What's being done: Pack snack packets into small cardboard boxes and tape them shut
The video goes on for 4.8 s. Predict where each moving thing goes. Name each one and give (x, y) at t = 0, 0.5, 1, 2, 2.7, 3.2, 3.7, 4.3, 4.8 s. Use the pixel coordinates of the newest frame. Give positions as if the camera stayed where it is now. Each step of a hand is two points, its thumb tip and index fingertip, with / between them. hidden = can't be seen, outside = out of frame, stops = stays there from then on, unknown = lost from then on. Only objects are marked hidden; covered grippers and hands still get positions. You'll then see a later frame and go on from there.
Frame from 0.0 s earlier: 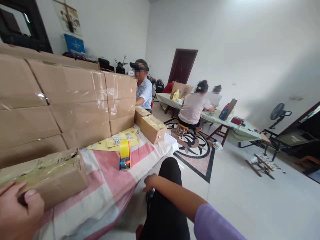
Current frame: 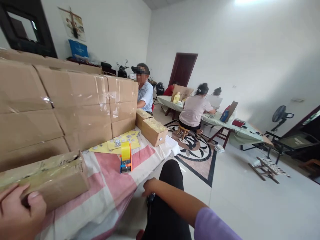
orange and blue tape dispenser with yellow tape: (126, 157) (126, 157) (125, 158) (122, 161) (123, 160) (116, 166) (112, 165) (112, 164) (110, 164)
right hand: (144, 197)/(145, 191) (123, 139)/(122, 142) unknown

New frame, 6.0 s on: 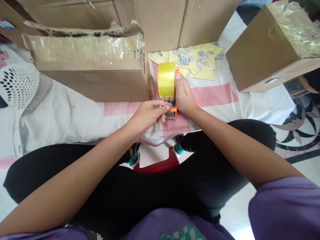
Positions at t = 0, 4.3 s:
orange and blue tape dispenser with yellow tape: (167, 89) (186, 72)
left hand: (171, 106)/(173, 109) (165, 109)/(169, 67)
right hand: (177, 70)/(168, 82) (174, 95)/(170, 99)

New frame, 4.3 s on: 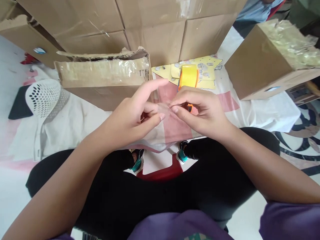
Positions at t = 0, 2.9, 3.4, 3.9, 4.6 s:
small taped cardboard box: (105, 79) hidden (113, 77) (115, 78) (121, 97)
right hand: (172, 109)/(170, 111) (160, 137)/(147, 99) (162, 134)/(147, 97) (163, 125)/(153, 94) (149, 129)/(156, 74)

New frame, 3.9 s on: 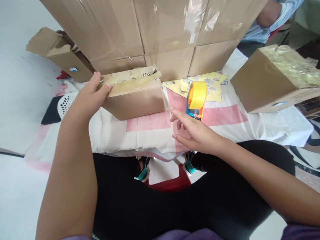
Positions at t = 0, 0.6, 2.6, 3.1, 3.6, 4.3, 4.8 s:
small taped cardboard box: (133, 92) (136, 108) (261, 62) stops
small cardboard box with torn flaps: (64, 57) (64, 57) (55, 44) (56, 50) (25, 71) (143, 110) (143, 113)
left hand: (112, 86)/(101, 71) (113, 88)/(117, 88) (83, 55)/(61, 38) (85, 56)/(81, 59) outside (88, 108)/(79, 98) (77, 67)/(81, 70)
right hand: (175, 135)/(168, 108) (162, 138)/(171, 90) (281, 67)/outside (229, 100)/(236, 87) (270, 97)/(281, 80) (168, 124)/(170, 99) unknown

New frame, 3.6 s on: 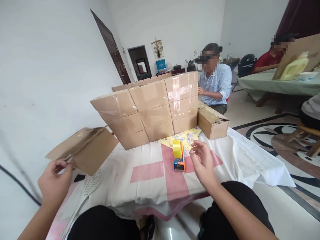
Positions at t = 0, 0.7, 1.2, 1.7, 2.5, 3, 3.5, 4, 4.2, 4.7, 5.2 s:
small cardboard box with torn flaps: (87, 149) (137, 164) (137, 165) (138, 165) (133, 165) (131, 165) (127, 165) (139, 169) (139, 169) (140, 169) (144, 166)
red snack packet: (99, 142) (99, 142) (99, 142) (94, 142) (130, 153) (132, 163) (145, 163) (145, 163) (145, 163) hidden hidden
left hand: (72, 162)/(67, 165) (109, 166)/(106, 160) (108, 138)/(109, 140) (95, 137)/(94, 138) (108, 145)/(110, 147) (118, 168)/(125, 166) (119, 161)/(118, 155) (126, 153)/(128, 154) (129, 154)/(129, 156) (128, 151)/(132, 149) (132, 163)/(131, 150)
right hand: (193, 150)/(194, 142) (159, 173)/(157, 154) unknown

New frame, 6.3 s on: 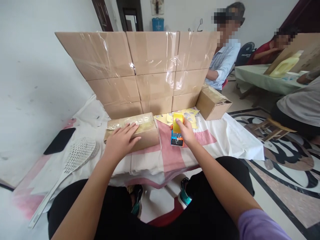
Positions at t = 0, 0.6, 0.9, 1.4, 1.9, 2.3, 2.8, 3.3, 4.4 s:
orange and blue tape dispenser with yellow tape: (178, 129) (176, 136) (172, 138) (170, 139) (170, 139) (170, 137) (168, 137) (168, 138) (166, 140)
left hand: (140, 137)/(140, 125) (164, 157)/(170, 141) (166, 160)/(171, 144) (171, 161)/(166, 140) (165, 160)/(163, 140) (162, 157)/(156, 140) (161, 156)/(155, 146) (165, 158)/(158, 142) (172, 161)/(177, 154)
right hand: (175, 118)/(176, 120) (172, 123)/(170, 127) (170, 126)/(169, 129) (169, 128)/(168, 129) (167, 130)/(167, 130) (169, 129)/(170, 130) (170, 129)/(171, 130) (170, 129)/(169, 128) (174, 131)/(173, 142)

